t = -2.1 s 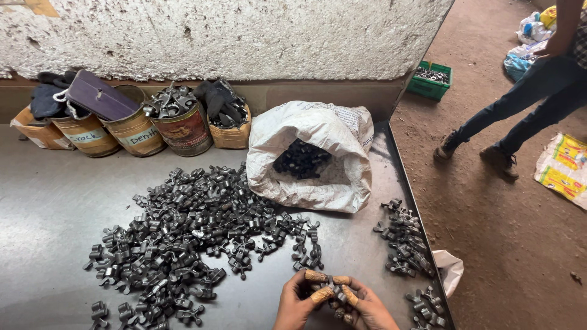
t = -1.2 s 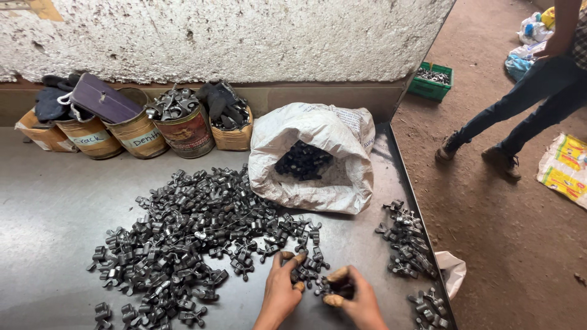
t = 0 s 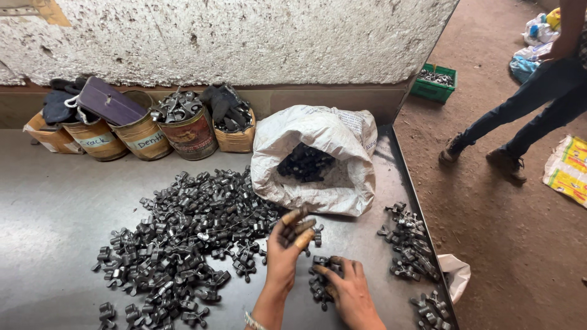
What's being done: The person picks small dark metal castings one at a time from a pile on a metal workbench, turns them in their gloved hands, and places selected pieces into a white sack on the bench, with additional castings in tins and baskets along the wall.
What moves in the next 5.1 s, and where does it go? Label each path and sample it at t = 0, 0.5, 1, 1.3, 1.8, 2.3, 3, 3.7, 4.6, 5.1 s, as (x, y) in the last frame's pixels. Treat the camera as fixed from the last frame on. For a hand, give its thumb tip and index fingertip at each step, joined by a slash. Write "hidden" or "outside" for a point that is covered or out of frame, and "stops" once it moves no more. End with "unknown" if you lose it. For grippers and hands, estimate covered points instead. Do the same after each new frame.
dark metal casting: (323, 282) (334, 290) (338, 293) (339, 294) (371, 252) hidden hidden hidden hidden hidden
heap of dark metal castings: (174, 290) (174, 290) (174, 290) (174, 290) (174, 290) (186, 293) (200, 283) (301, 262) (304, 255) (304, 255)
left hand: (308, 235)/(299, 215) (324, 295)/(318, 267) (332, 299)/(325, 279) (332, 301)/(325, 280) (332, 305)/(318, 279) (202, 317)/(162, 290) (201, 306)/(187, 271) (289, 304)/(275, 255) (267, 290)/(253, 276) (333, 313)/(327, 283)
right hand: (332, 290)/(318, 267) (344, 300)/(339, 284) (350, 299)/(346, 280) (351, 299)/(349, 281) (371, 261)/(374, 244) (387, 202)/(390, 192) (210, 296)/(190, 260) (322, 265)/(310, 242) (352, 308)/(355, 286) (361, 302)/(348, 289)

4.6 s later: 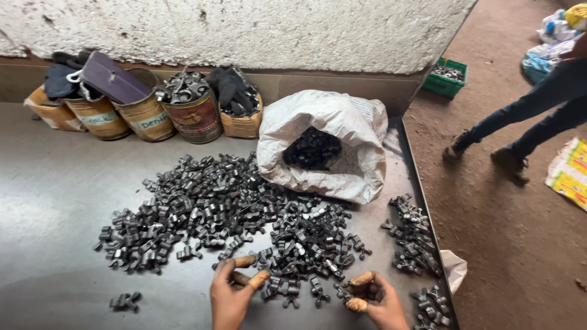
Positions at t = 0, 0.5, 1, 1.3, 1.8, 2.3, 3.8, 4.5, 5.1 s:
dark metal casting: (347, 292) (347, 295) (344, 307) (344, 308) (341, 304) (422, 304) hidden hidden hidden
left hand: (266, 277)/(253, 262) (331, 302)/(326, 272) (338, 318)/(335, 283) (333, 319)/(330, 288) (335, 309)/(330, 299) (316, 312)/(306, 280) (323, 286)/(320, 275) (303, 250)/(300, 234) (311, 287)/(320, 274)
right hand: (349, 298)/(354, 277) (359, 293)/(347, 280) (356, 306)/(348, 294) (357, 311)/(355, 297) (354, 314)/(357, 297) (410, 313)/(421, 303) (348, 289)/(341, 283) (352, 282)/(354, 272) (353, 296)/(354, 272)

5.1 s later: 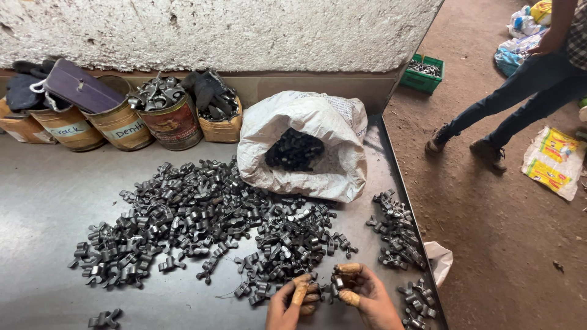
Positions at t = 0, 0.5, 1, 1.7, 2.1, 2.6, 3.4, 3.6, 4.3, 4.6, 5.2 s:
dark metal casting: hidden hidden hidden (318, 286) (327, 300) (328, 297) (304, 220) hidden hidden hidden hidden
dark metal casting: hidden hidden hidden hidden hidden hidden hidden (311, 273) (324, 295) (324, 296) hidden
left hand: (302, 288)/(310, 275) (301, 278)/(321, 283) (319, 289)/(318, 281) (296, 264)/(292, 247) (303, 291)/(312, 293) (303, 291)/(307, 290) (298, 245)/(296, 231) (293, 246)/(289, 227) (315, 297)/(312, 280) (311, 298)/(308, 288) (277, 319)/(267, 283)
right hand: (344, 294)/(344, 270) (350, 283)/(343, 273) (349, 277)/(340, 282) (316, 298)/(320, 274) (339, 304)/(336, 284) (342, 286)/(331, 285) (317, 288)/(325, 273) (308, 283)/(313, 263) (334, 301)/(333, 280) (340, 291)/(326, 285) (302, 257)/(310, 236)

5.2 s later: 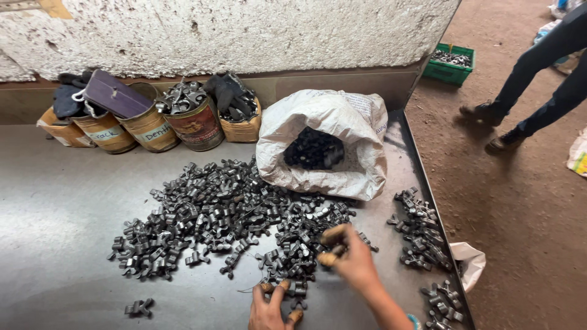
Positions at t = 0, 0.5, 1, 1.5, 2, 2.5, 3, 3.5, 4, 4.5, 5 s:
dark metal casting: hidden (339, 270) (356, 285) (356, 289) (357, 289) (354, 303) hidden hidden hidden hidden hidden
dark metal casting: hidden hidden hidden hidden hidden hidden (348, 264) (355, 277) (359, 283) (350, 291) (348, 283)
left hand: (299, 316)/(288, 280) (316, 313)/(309, 283) (329, 301)/(322, 283) (318, 277)/(323, 279) (324, 279)/(341, 284) (344, 290)/(343, 276) (323, 237)/(308, 212) (331, 271)/(337, 262) (321, 269)/(346, 274) (355, 301)/(347, 280) (348, 295)/(344, 280)
right hand: (322, 255)/(329, 234) (338, 279)/(342, 250) (352, 295)/(358, 266) (368, 292)/(363, 274) (368, 279)/(360, 272) (365, 282)/(357, 288) (341, 273)/(347, 254) (366, 284)/(369, 262) (373, 283)/(360, 265) (361, 273)/(348, 277) (361, 271)/(355, 275)

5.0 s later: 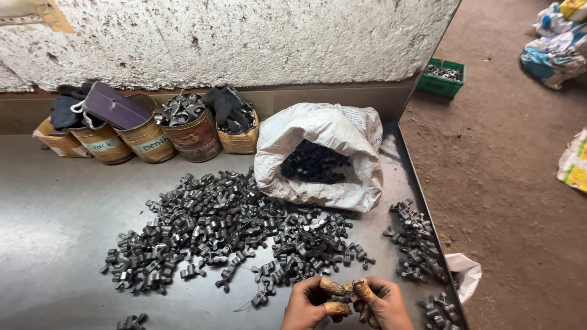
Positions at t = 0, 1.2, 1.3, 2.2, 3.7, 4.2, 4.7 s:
heap of dark metal castings: (310, 244) (310, 244) (310, 244) (310, 244) (310, 244) (313, 240) (320, 229)
dark metal casting: (345, 296) (349, 304) (349, 304) (358, 313) (358, 309) hidden hidden
left hand: (345, 308)/(341, 293) (347, 314)/(345, 300) (346, 314)/(344, 300) (359, 329)/(348, 317) (348, 309)/(343, 295) (335, 261)/(326, 226) (332, 256)/(322, 220)
right hand: (358, 283)/(352, 287) (362, 291)/(349, 293) (361, 291)/(350, 291) (362, 287)/(357, 296) (372, 311)/(362, 302) (344, 229)/(351, 217) (340, 218)/(332, 204)

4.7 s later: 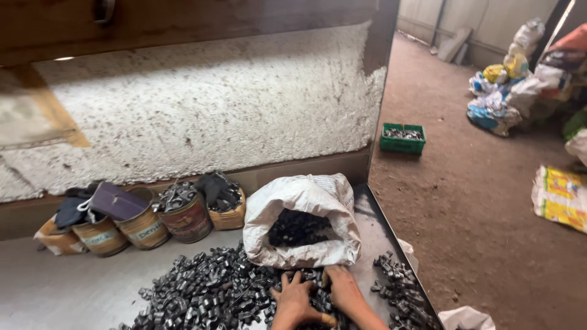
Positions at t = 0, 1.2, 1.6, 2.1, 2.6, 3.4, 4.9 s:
heap of dark metal castings: (315, 295) outside outside stops
dark metal casting: hidden (371, 319) (371, 319) (371, 319) (366, 314) outside hidden
left hand: (332, 325)/(316, 286) outside outside outside outside outside outside
right hand: (334, 282)/(323, 268) outside outside outside (361, 323)/(361, 301) outside outside

